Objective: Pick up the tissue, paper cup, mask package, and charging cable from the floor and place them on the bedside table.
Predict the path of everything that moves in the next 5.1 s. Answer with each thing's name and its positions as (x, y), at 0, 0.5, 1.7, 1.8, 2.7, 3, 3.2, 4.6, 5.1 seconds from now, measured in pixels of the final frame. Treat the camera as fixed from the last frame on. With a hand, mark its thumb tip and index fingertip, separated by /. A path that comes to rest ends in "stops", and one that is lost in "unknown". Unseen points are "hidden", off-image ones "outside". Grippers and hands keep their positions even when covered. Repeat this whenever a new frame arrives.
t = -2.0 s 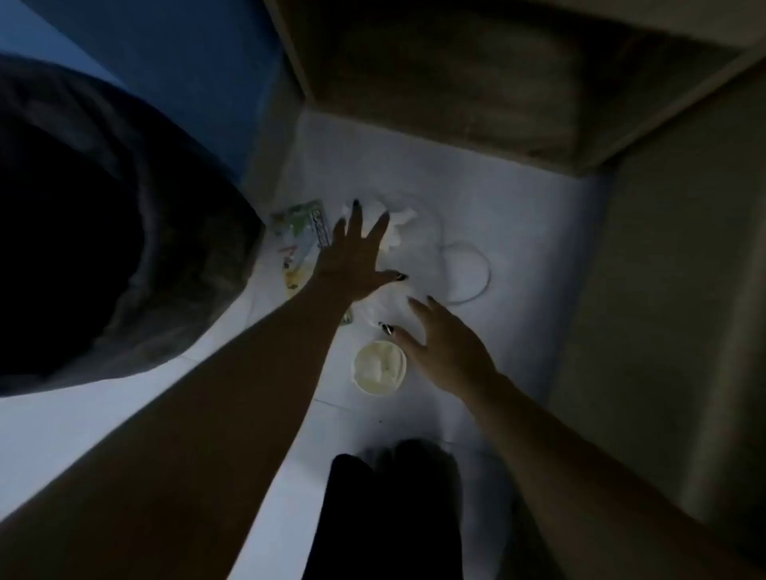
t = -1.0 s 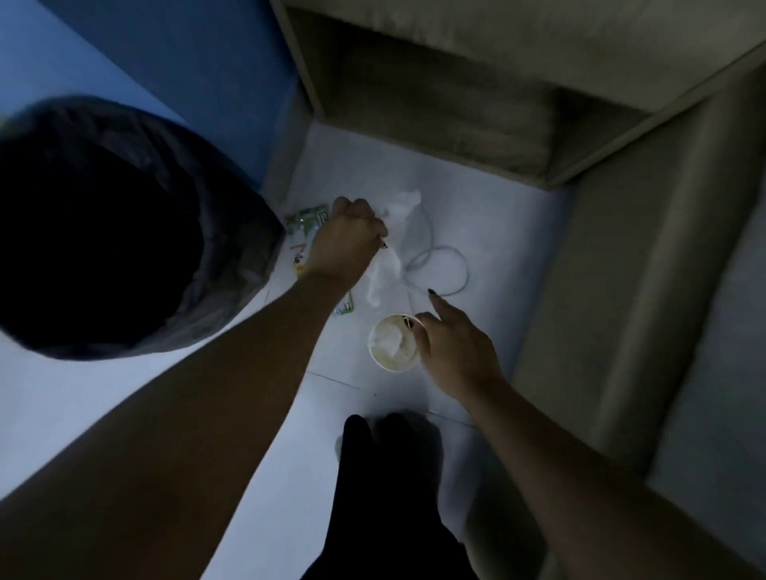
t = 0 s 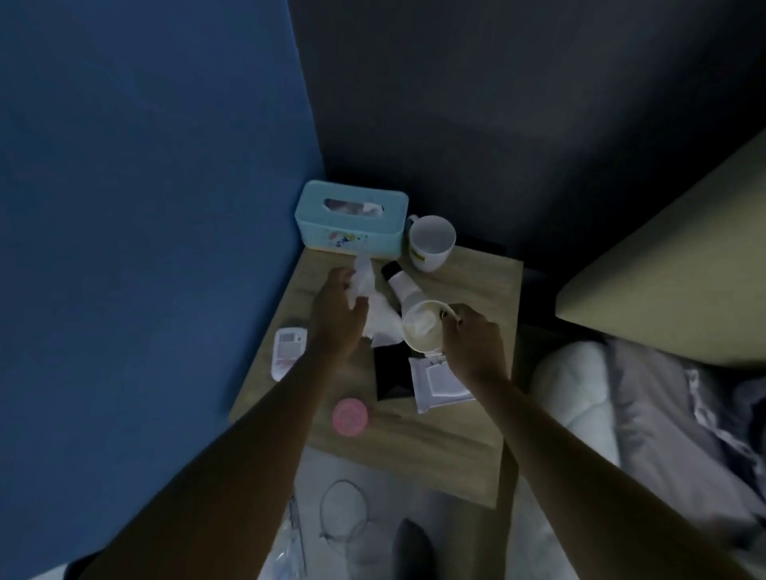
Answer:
crumpled white tissue: (375, 309) (355, 284) hidden hidden hidden (350, 286) stops
white paper cup: (427, 326) (411, 312) hidden hidden hidden (438, 299) stops
flat printed plastic package: (285, 544) (285, 544) (285, 544) (285, 544) (301, 555) (278, 576) (264, 551) (339, 365) (337, 359)
white charging cable: (353, 526) (353, 526) (353, 526) (353, 526) outside outside outside (434, 320) (429, 321)
left hand: (360, 296)/(351, 274) (348, 292)/(330, 264) (315, 556)/(293, 520) (317, 544)/(287, 515) (310, 546)/(292, 535) (294, 573)/(284, 553) (283, 543)/(265, 505) (347, 363)/(330, 343) (332, 355)/(317, 347)
right hand: (453, 313)/(448, 317) (421, 332)/(434, 290) outside/(350, 543) (341, 576)/(350, 535) outside/(367, 576) outside outside (438, 348)/(436, 332) (431, 355)/(435, 336)

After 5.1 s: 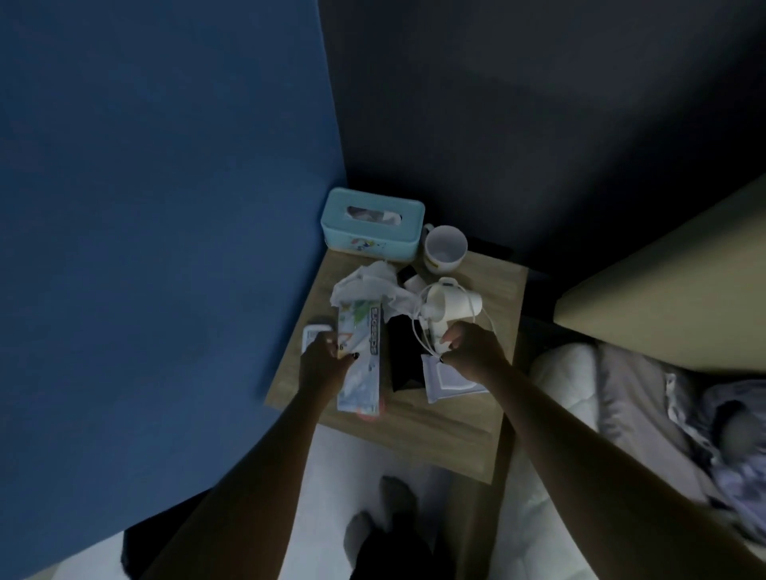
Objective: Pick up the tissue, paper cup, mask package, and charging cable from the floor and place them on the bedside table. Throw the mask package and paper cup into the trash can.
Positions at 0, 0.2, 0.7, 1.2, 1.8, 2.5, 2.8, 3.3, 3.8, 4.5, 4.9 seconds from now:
crumpled white tissue: (372, 286) (372, 286) (372, 286) (372, 286) (372, 286) (372, 286) (354, 283) (358, 280) (322, 311) (211, 530) (187, 506)
flat printed plastic package: (360, 356) (344, 376) (331, 426) (343, 431) (370, 435) (365, 435) (347, 410) (346, 407) (302, 482) outside (161, 569)
white charging cable: (440, 323) (435, 331) (427, 340) (423, 353) (443, 366) stops
left hand: (357, 354)/(343, 345) (332, 361)/(331, 368) (309, 392)/(316, 409) (322, 409)/(327, 405) (355, 428)/(352, 426) (353, 426)/(325, 418) (340, 415)/(280, 422) (333, 410)/(322, 428) (294, 492)/(289, 507) outside (169, 579)/(178, 567)
right hand: (442, 357)/(446, 340) (438, 360)/(448, 352) (436, 359)/(440, 381) (416, 348)/(430, 370) (445, 377)/(460, 398) (425, 359)/(432, 350) (368, 316)/(369, 286) (367, 297)/(365, 288) (340, 340)/(327, 332) (187, 571)/outside (176, 532)/(168, 530)

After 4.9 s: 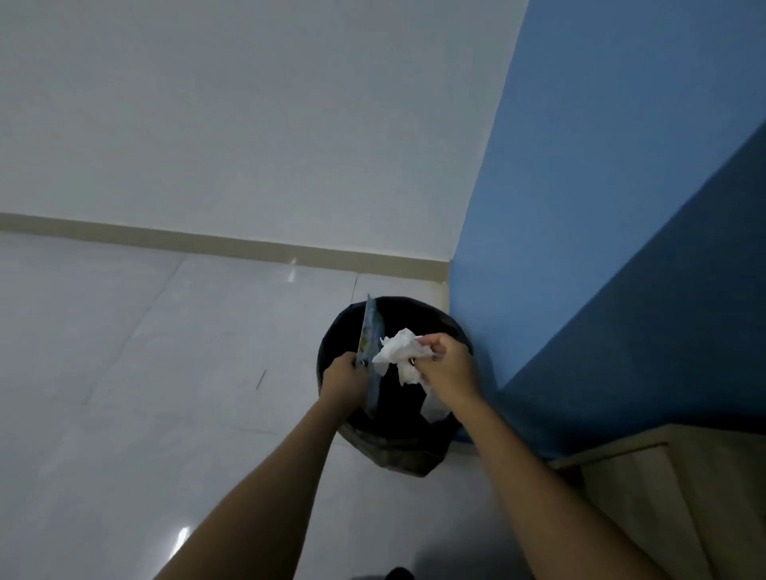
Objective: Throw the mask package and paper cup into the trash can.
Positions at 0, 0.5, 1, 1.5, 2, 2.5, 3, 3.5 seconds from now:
crumpled white tissue: (406, 356) (400, 399) (414, 393) stops
white paper cup: outside outside outside outside outside outside outside (436, 394)
left hand: (358, 366)/(365, 371) (373, 370)/(366, 365) (594, 463)/(594, 460) outside outside outside (659, 506)/(593, 438) (357, 374)/(334, 351)
right hand: (417, 356)/(415, 346) (415, 394)/(408, 375) outside outside outside unknown

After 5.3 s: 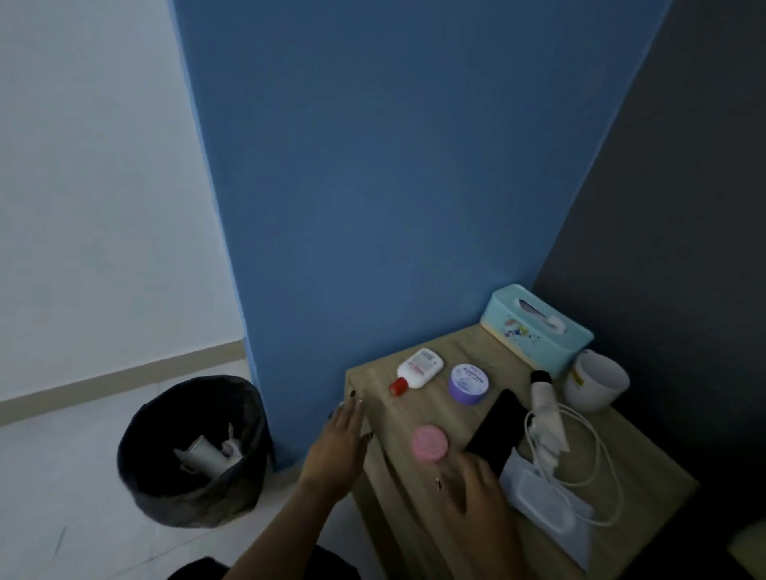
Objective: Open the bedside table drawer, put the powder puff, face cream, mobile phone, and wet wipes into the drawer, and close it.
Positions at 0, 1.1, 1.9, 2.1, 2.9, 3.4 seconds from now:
wooden bedside table drawer: (389, 502) (389, 502) (417, 527) (422, 532) (388, 541) (372, 555)
left hand: (366, 426)/(353, 390) (404, 433)/(394, 406) (395, 471)/(363, 430) (405, 465)/(374, 423) (354, 489)/(321, 434) (323, 512)/(282, 449)
right hand: (440, 485)/(442, 461) (446, 508)/(448, 481) (449, 508)/(448, 478) (449, 509)/(448, 479) (450, 508)/(449, 481) (451, 511)/(450, 486)

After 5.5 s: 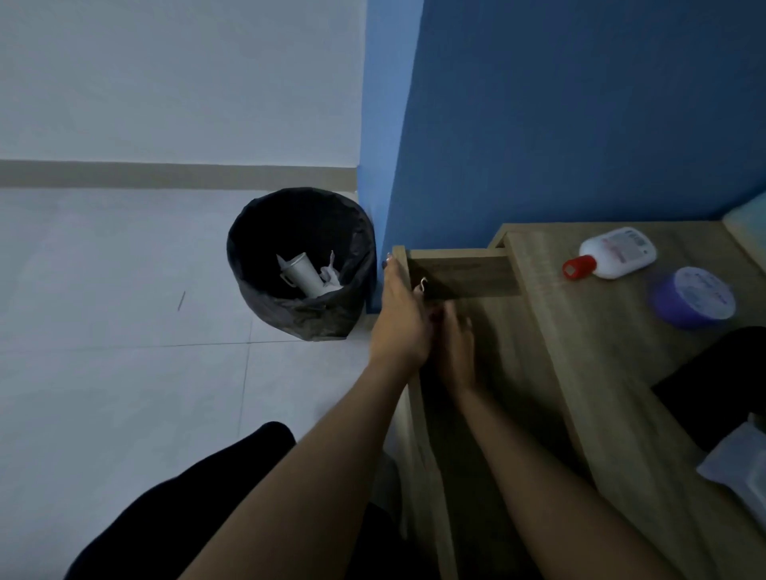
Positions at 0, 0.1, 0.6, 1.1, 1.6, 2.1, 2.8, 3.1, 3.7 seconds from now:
purple face cream jar: (694, 298) (694, 298) (694, 298) (694, 298) (686, 287) (668, 262) (467, 327) (453, 317) (458, 317)

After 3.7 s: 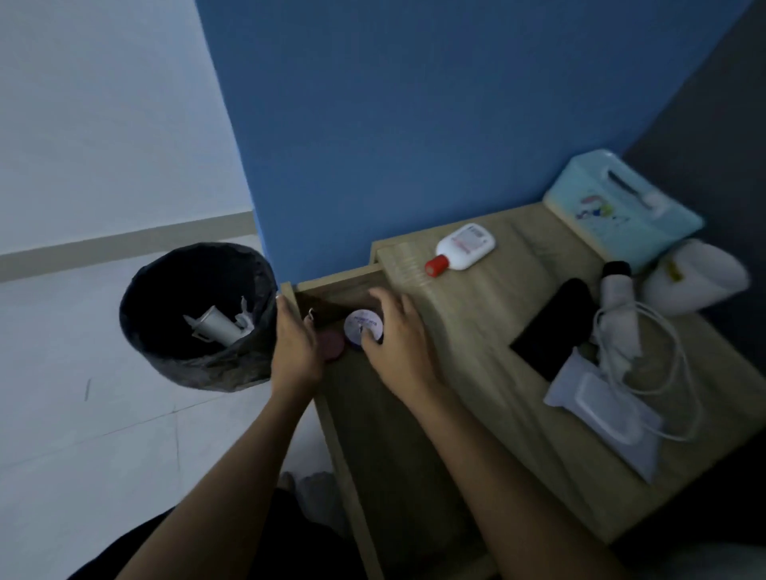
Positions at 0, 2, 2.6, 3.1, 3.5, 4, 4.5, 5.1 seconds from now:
black mobile phone: (555, 329) hidden (341, 389) (352, 412) stops
pale purple wet wipes pack: (607, 411) (607, 411) (607, 411) (607, 411) (586, 396) (562, 395) (554, 395) (393, 384)
left hand: (312, 312)/(278, 290) (315, 323)/(280, 297) (308, 325)/(280, 297) (314, 322)/(278, 297) (317, 329)/(276, 298) stops

